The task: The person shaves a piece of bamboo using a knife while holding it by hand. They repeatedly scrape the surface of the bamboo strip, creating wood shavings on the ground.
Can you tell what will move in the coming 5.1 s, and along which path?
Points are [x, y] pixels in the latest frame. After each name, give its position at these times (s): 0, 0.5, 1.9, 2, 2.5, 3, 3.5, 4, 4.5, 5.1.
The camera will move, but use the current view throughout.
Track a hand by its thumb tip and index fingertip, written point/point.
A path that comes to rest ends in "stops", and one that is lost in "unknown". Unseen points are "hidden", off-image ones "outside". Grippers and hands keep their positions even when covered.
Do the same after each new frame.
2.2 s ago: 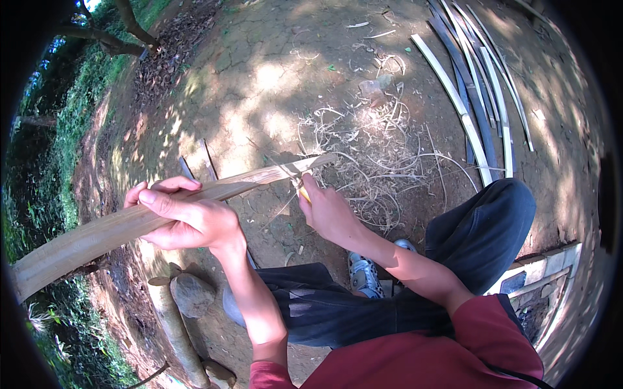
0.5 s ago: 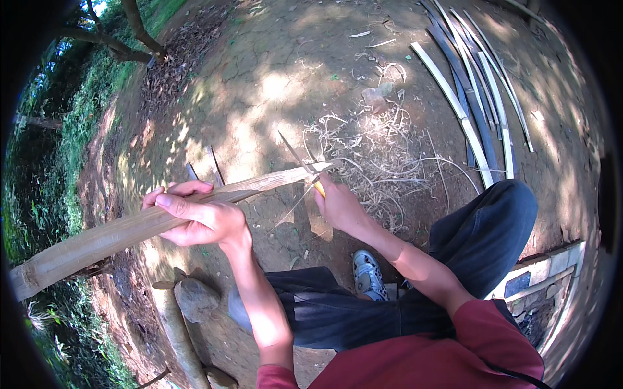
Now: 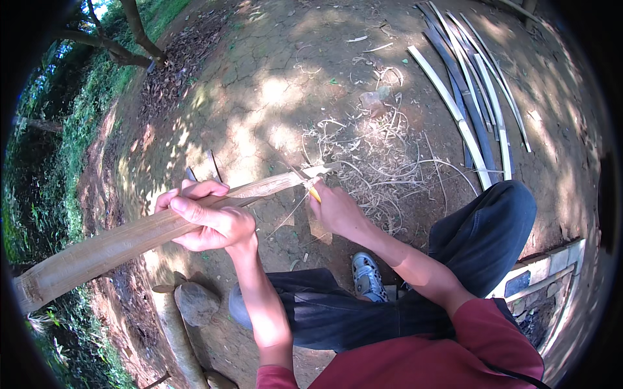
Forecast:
long flat bamboo strip: [234, 197] [238, 199] [246, 198] [248, 200] [238, 197] [239, 201] [272, 194] [262, 184] [250, 181] [250, 186]
knife with yellow handle: [306, 182] [309, 182] [320, 178] [313, 182] [319, 175] [328, 177] [363, 181] [338, 175] [335, 177] [326, 172]
left hand: [172, 200]/[172, 188] [174, 201]/[182, 183] [180, 205]/[193, 188] [183, 206]/[195, 189] [171, 200]/[191, 189] [166, 212]/[204, 206] [207, 213]/[237, 207] [180, 198]/[227, 196] [162, 192]/[210, 193] [168, 202]/[213, 197]
right hand: [315, 199]/[319, 190] [316, 196]/[323, 193] [326, 196]/[331, 187] [318, 197]/[324, 188] [323, 187]/[328, 181] [333, 188]/[338, 182] [367, 189]/[369, 185] [341, 185]/[345, 178] [341, 187]/[345, 179] [332, 185]/[335, 177]

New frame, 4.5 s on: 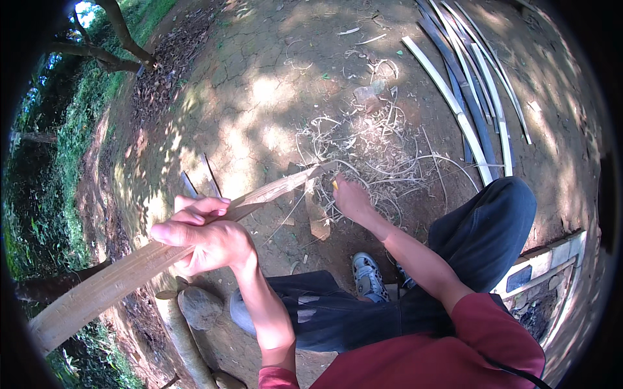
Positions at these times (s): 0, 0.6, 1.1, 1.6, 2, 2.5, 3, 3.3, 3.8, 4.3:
long flat bamboo strip: [237, 208] [238, 213] [237, 204] [230, 208] [235, 215] [224, 214] [215, 205] [192, 189] [157, 147] [165, 155]
knife with yellow handle: [332, 179] [322, 175] [329, 170] [347, 179] [338, 178] [333, 170] [347, 160] [320, 139] [310, 135] [307, 146]
left hand: [149, 230]/[198, 222] [156, 238]/[202, 225] [154, 226]/[197, 220] [150, 226]/[195, 219] [156, 237]/[198, 226] [148, 232]/[187, 225] [145, 208]/[183, 208] [139, 175]/[165, 176] [155, 156]/[173, 148] [175, 157]/[195, 144]
right hand: [338, 189]/[342, 180] [328, 188]/[331, 179] [333, 180]/[338, 172] [351, 187]/[354, 182] [340, 186]/[344, 180] [337, 179]/[340, 174] [351, 170]/[355, 168] [320, 158]/[326, 157] [304, 173]/[310, 156] [297, 171]/[304, 174]

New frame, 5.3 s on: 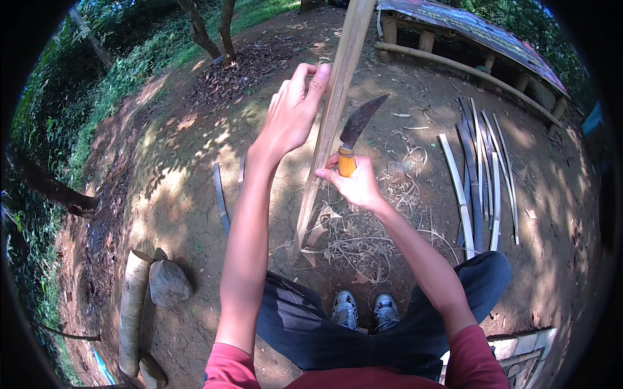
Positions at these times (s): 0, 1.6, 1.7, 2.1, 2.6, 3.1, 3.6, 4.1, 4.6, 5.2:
long flat bamboo strip: [333, 112] [455, 132] [456, 132] [419, 143] [413, 139] [386, 151] [282, 174] [284, 175] [291, 179] [310, 185]
knife with yellow handle: [347, 146] [521, 114] [520, 113] [469, 112] [452, 115] [454, 133] [357, 182] [307, 198] [308, 197] [330, 199]
left hand: [313, 72]/[317, 87] [334, 198]/[333, 190] [333, 192]/[333, 186] [357, 177]/[363, 175] [355, 185]/[365, 186] [310, 190]/[320, 174] [184, 136]/[201, 168] [188, 134]/[207, 170] [188, 141]/[207, 181] [196, 159]/[223, 201]
right hand: [318, 175]/[329, 172] [488, 113]/[494, 117] [485, 114]/[492, 118] [440, 126]/[449, 126] [414, 134]/[420, 131] [413, 140]/[423, 143] [352, 192]/[348, 199] [317, 224]/[322, 212] [322, 222]/[327, 212] [340, 223]/[347, 217]

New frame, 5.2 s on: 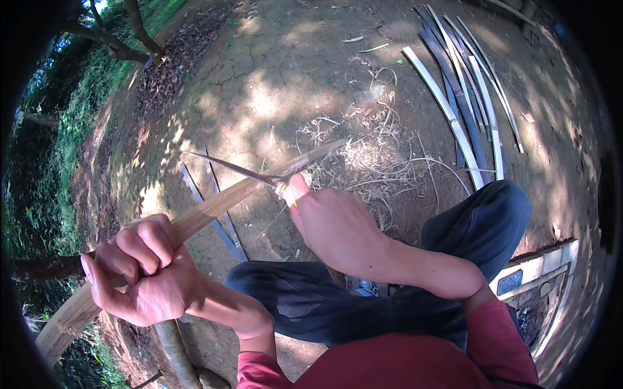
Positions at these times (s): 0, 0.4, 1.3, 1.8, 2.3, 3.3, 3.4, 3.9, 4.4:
long flat bamboo strip: [222, 201] [236, 203] [254, 193] [253, 192] [244, 197] [243, 203] [246, 201] [245, 195] [245, 190]
knife with yellow handle: [276, 185] [271, 199] [313, 178] [306, 182] [284, 204] [306, 182] [329, 169] [327, 167] [317, 172]
left hand: [82, 266]/[131, 284] [92, 274]/[145, 297] [96, 284]/[146, 302] [96, 278]/[143, 299] [95, 262]/[121, 265] [99, 269]/[138, 294] [98, 269]/[138, 295] [98, 267]/[137, 298] [94, 284]/[136, 299]
right hand: [299, 211]/[306, 199] [301, 214]/[309, 201] [322, 198]/[331, 191] [321, 197]/[328, 189] [306, 222]/[311, 208] [321, 196]/[325, 187] [333, 183]/[338, 176] [339, 178]/[341, 173] [330, 186]/[334, 179]

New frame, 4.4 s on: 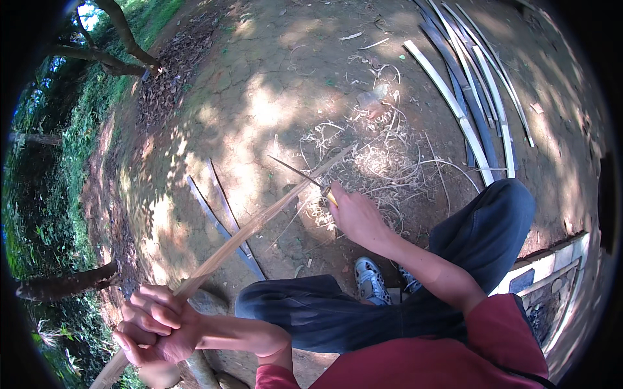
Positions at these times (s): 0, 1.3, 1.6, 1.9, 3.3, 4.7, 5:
long flat bamboo strip: [245, 231] [247, 224] [251, 229] [243, 231] [239, 225] [231, 237] [226, 240]
knife with yellow handle: [322, 188] [327, 180] [330, 184] [335, 177] [321, 185] [286, 232] [284, 234]
left hand: [116, 341]/[155, 345] [113, 315]/[146, 334] [119, 320]/[152, 338] [115, 316]/[147, 335] [110, 298]/[140, 321] [120, 329]/[141, 313] [123, 331]/[141, 310]
right hand: [337, 202]/[340, 194] [337, 196]/[341, 184] [341, 198]/[342, 193] [343, 191]/[347, 184] [330, 201]/[332, 190] [303, 244]/[304, 235] [302, 248]/[295, 229]

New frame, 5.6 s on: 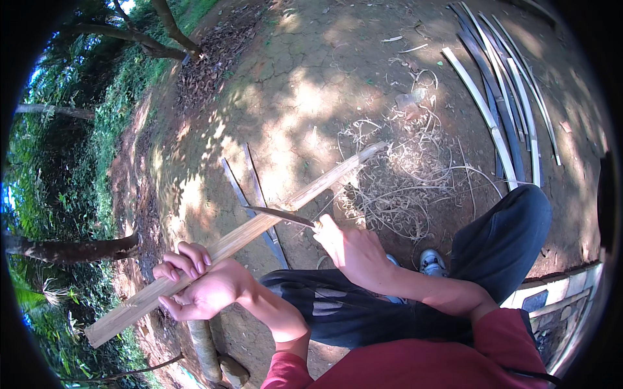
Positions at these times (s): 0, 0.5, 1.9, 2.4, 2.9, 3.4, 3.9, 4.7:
long flat bamboo strip: [263, 222] [279, 223] [311, 225] [299, 203] [293, 203] [291, 208] [297, 197] [283, 209]
knife with yellow handle: [313, 225] [320, 221] [339, 211] [330, 209] [323, 207] [321, 211] [353, 179] [328, 205]
left hand: [154, 297]/[174, 275] [167, 312]/[189, 290] [176, 312]/[214, 309] [204, 268]/[233, 268] [183, 271]/[226, 265] [185, 271]/[225, 269] [188, 258]/[231, 261] [158, 267]/[197, 275]
right hand: [327, 241]/[329, 226] [338, 236]/[338, 216] [353, 232]/[360, 220] [351, 224]/[351, 206] [342, 228]/[336, 202] [345, 221]/[345, 205] [354, 199]/[359, 191] [346, 227]/[343, 200]

